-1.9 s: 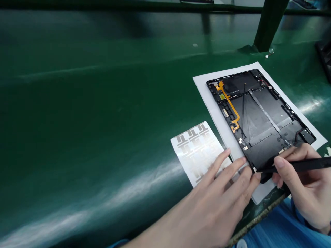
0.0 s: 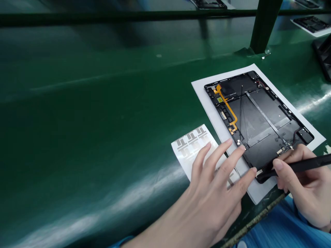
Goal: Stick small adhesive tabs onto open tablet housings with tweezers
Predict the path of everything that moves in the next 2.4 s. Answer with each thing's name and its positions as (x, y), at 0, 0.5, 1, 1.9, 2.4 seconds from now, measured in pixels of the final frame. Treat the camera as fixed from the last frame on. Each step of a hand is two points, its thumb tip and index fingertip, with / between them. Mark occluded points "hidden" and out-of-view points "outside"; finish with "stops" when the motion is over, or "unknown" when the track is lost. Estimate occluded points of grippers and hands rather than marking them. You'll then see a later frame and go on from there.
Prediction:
black tweezers: (299, 166) (302, 174) (306, 163) (305, 158) outside
left hand: (232, 186)/(254, 171) (235, 184)/(253, 170) (241, 188)/(254, 179) (241, 190)/(257, 174) (246, 169)/(261, 163)
right hand: (273, 160)/(280, 180) (269, 173)/(279, 183) (281, 172)/(283, 174) (290, 158)/(292, 164) (309, 141)/(305, 150)

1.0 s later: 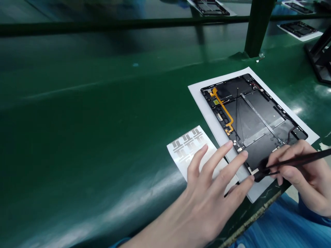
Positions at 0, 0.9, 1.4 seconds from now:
black tweezers: (299, 161) (298, 155) (324, 141)
left hand: (238, 188)/(251, 179) (238, 190)/(254, 174) (242, 169)/(258, 163)
right hand: (276, 170)/(277, 172) (284, 156)/(286, 162) (302, 140)/(298, 148)

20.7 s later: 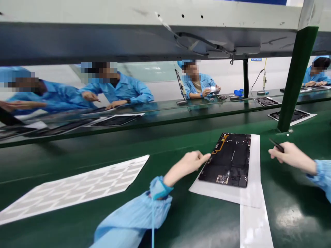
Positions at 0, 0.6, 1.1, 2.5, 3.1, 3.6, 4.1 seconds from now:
black tweezers: (277, 145) (254, 148) hidden hidden (260, 187) (252, 185) (252, 185)
open black tablet housing with orange cable: (228, 159) (232, 162) (241, 152) (283, 176) stops
white protective liner sheet: (227, 172) (232, 174) (251, 171) (285, 184) stops
left hand: (208, 153)/(204, 156) (217, 158)/(215, 159) (209, 143)/(211, 153) unknown
right hand: (268, 151)/(273, 155) (249, 155)/(252, 158) (256, 137)/(254, 140) (263, 171)/(252, 175) (250, 185)/(256, 202) (243, 182)/(249, 191) (243, 186)/(250, 192)

